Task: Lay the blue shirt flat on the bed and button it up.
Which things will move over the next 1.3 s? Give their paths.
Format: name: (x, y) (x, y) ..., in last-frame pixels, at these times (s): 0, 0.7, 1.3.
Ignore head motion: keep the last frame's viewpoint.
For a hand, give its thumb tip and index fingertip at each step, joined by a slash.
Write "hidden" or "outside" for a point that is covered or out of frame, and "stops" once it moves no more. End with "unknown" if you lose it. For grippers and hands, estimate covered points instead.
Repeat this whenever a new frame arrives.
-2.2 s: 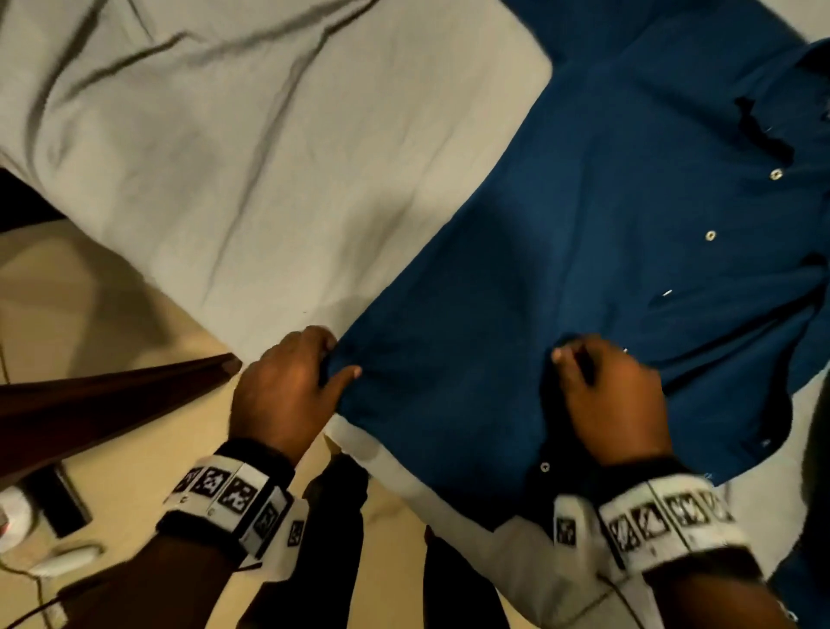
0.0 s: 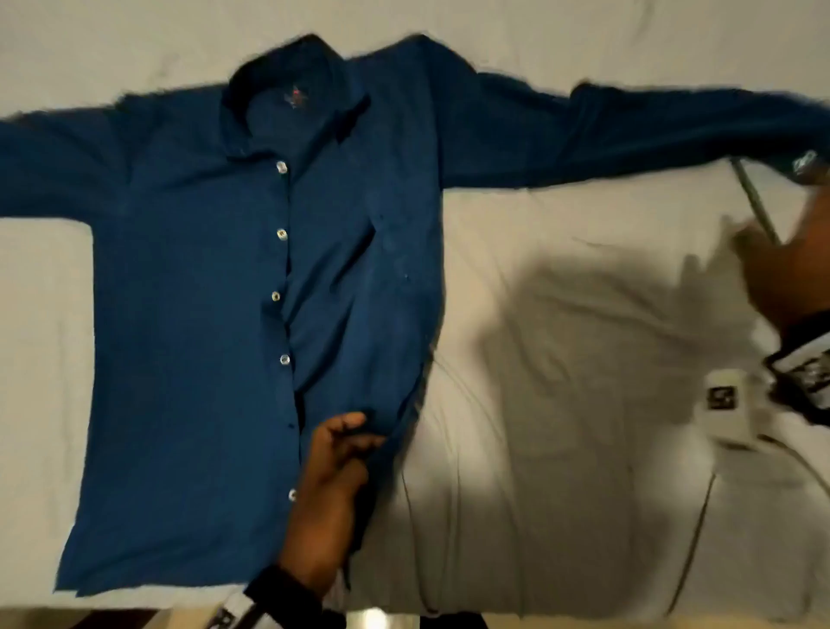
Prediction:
blue button-up shirt: (266, 311) (278, 299) (277, 288)
left hand: (379, 455)/(366, 420) (427, 414)/(392, 417) (305, 375)/(301, 388)
right hand: (675, 271)/(723, 244) (399, 498)/(405, 478) (385, 497)/(396, 457)

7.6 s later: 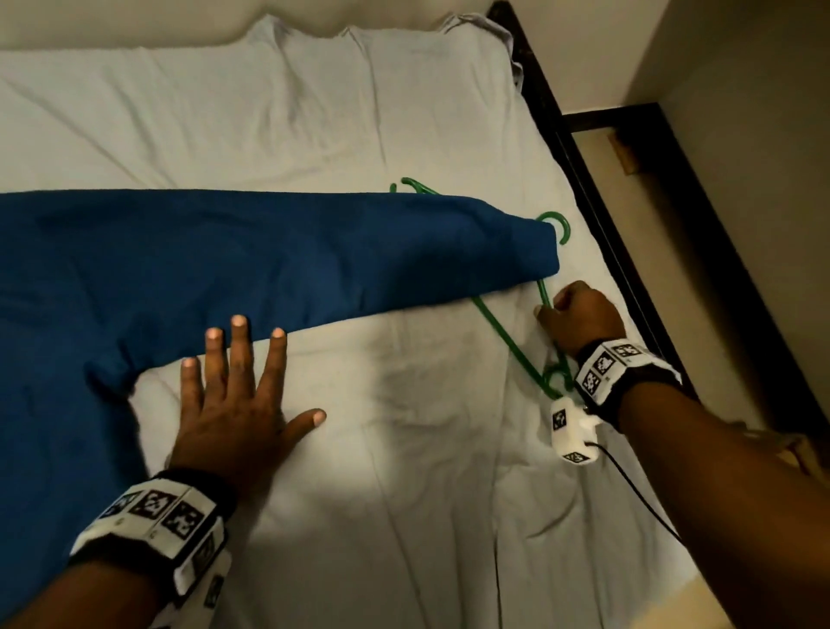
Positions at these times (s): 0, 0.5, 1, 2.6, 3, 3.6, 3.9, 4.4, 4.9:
blue button-up shirt: (52, 376) outside hidden outside outside outside outside outside outside
green plastic hanger: (499, 292) hidden hidden outside outside outside stops

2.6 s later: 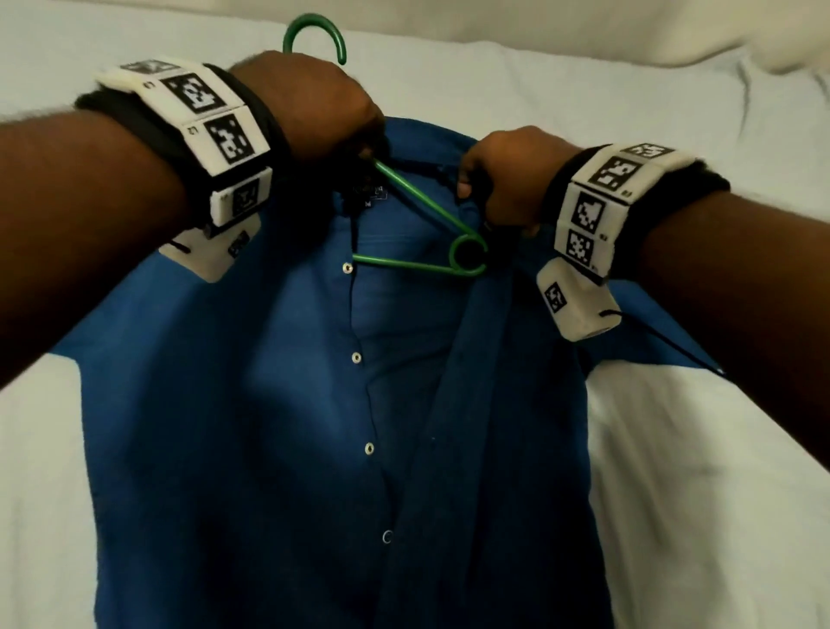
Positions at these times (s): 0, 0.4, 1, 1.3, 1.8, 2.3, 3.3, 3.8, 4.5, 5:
blue button-up shirt: (357, 415) (357, 407) (366, 422) (366, 423) (360, 421) (361, 417) (359, 411) (360, 428) (363, 431) (361, 436)
green plastic hanger: (370, 182) (361, 171) (349, 155) stops
right hand: (495, 202)/(470, 194) (486, 221)/(470, 195) (412, 206)/(410, 190) (362, 264)/(383, 252) (364, 260)/(364, 263) (357, 273)/(357, 272) (363, 263)/(368, 278) (353, 347)/(384, 341) (390, 350)/(400, 339) (373, 352)/(372, 347)

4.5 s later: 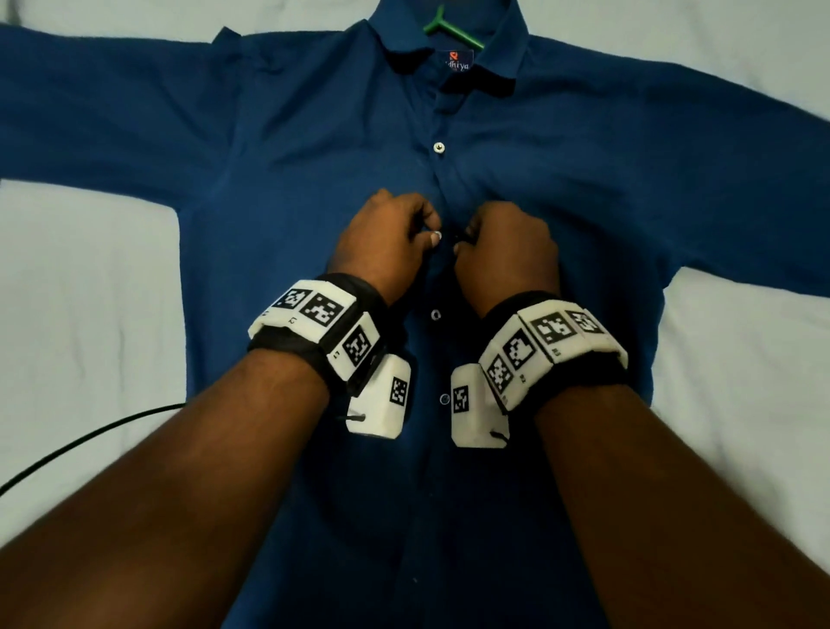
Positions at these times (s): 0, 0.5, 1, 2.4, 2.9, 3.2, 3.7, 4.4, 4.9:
blue button-up shirt: (425, 318) (425, 318) (422, 316) (424, 317) (423, 320) (423, 320) (427, 321) (417, 326) (412, 328)
left hand: (435, 237)/(437, 232) (424, 235)/(430, 237) (423, 236)/(426, 242) (411, 245)/(396, 206) (369, 264)/(384, 238) (401, 329)/(409, 313) (431, 302)/(422, 310) (415, 324)/(418, 343) (431, 312)/(416, 335)
right hand: (462, 235)/(473, 229) (445, 235)/(446, 227) (438, 239)/(438, 227) (426, 238)/(437, 252) (428, 252)/(461, 271) (451, 310)/(464, 317) (456, 311)/(472, 331) (429, 327)/(432, 331) (425, 344)/(411, 334)

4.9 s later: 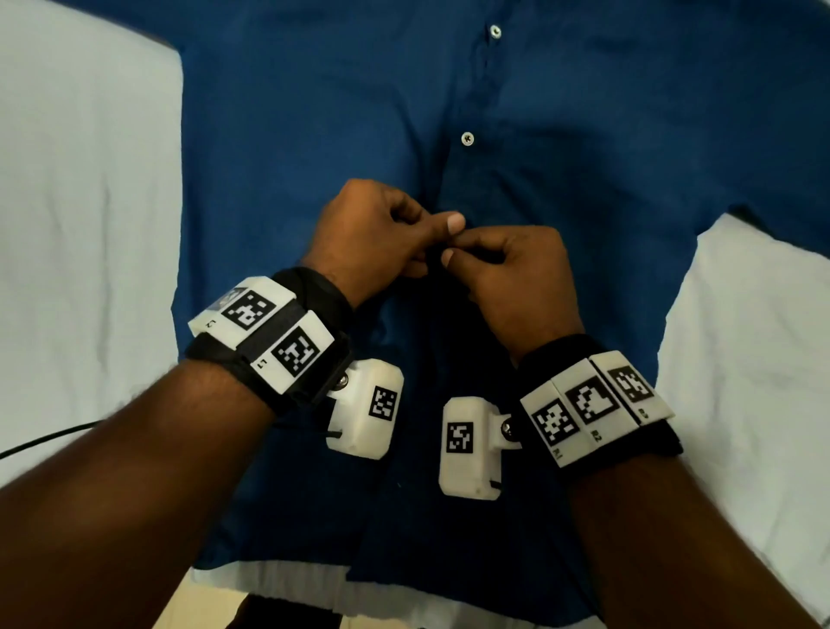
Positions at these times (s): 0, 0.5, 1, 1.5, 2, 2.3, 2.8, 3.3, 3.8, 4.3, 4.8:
blue button-up shirt: (434, 231) (435, 232) (432, 229) (436, 228) (439, 239) (438, 242) (435, 242) (436, 243) (430, 247) (420, 259) (426, 292)
left hand: (459, 215)/(437, 240) (431, 233)/(433, 236) (432, 220)/(427, 225) (435, 295)/(423, 268) (422, 358)/(448, 345) (456, 325)/(455, 311) (427, 329)/(432, 332) (437, 309)/(434, 323) (425, 331)/(423, 303) (440, 448)/(416, 452) (427, 451)/(428, 437)
right hand: (447, 250)/(433, 238) (448, 238)/(447, 247) (443, 234)/(449, 250) (484, 254)/(473, 249) (474, 312)/(481, 329) (472, 323)/(487, 340) (450, 325)/(445, 325) (450, 334)/(437, 344) (439, 325)/(442, 340) (432, 372)/(454, 397) (488, 420)/(492, 416)

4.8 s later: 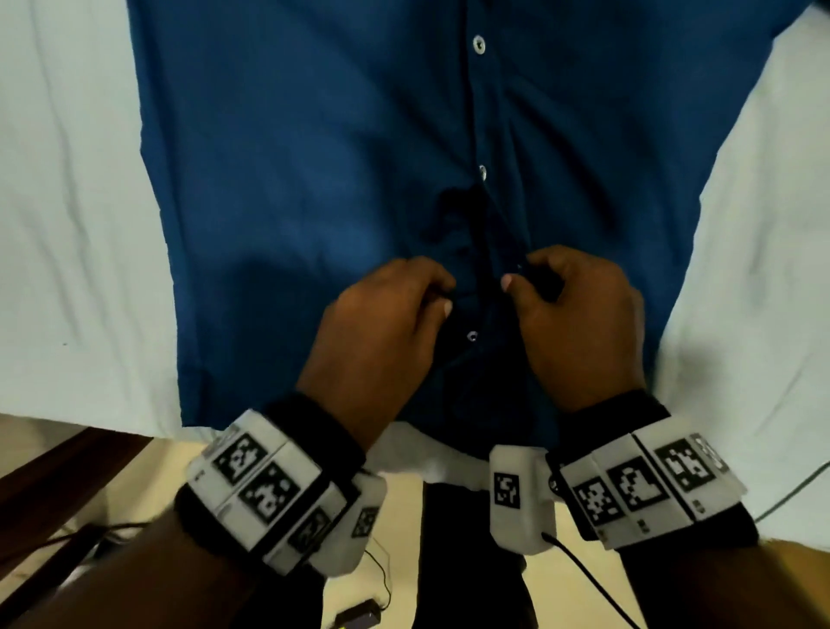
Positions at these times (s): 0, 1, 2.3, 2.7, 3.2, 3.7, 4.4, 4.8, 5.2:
blue button-up shirt: (441, 117) (438, 213) (421, 224) (421, 229) (420, 222) (429, 220) (440, 144) (433, 141) (421, 192)
left hand: (445, 303)/(445, 292) (433, 376)/(439, 368) (402, 353)/(405, 357) (403, 354)/(401, 354) (342, 375)/(334, 352) (195, 487)/(198, 394) (371, 467)/(370, 427) (369, 440)/(366, 430) (354, 448)/(361, 428)
right hand: (511, 271)/(515, 270) (517, 381)/(516, 364) (422, 370)/(413, 373) (423, 365)/(422, 369) (500, 384)/(496, 382) (612, 450)/(622, 439) (392, 463)/(404, 410) (411, 438)/(417, 418) (423, 450)/(422, 428)

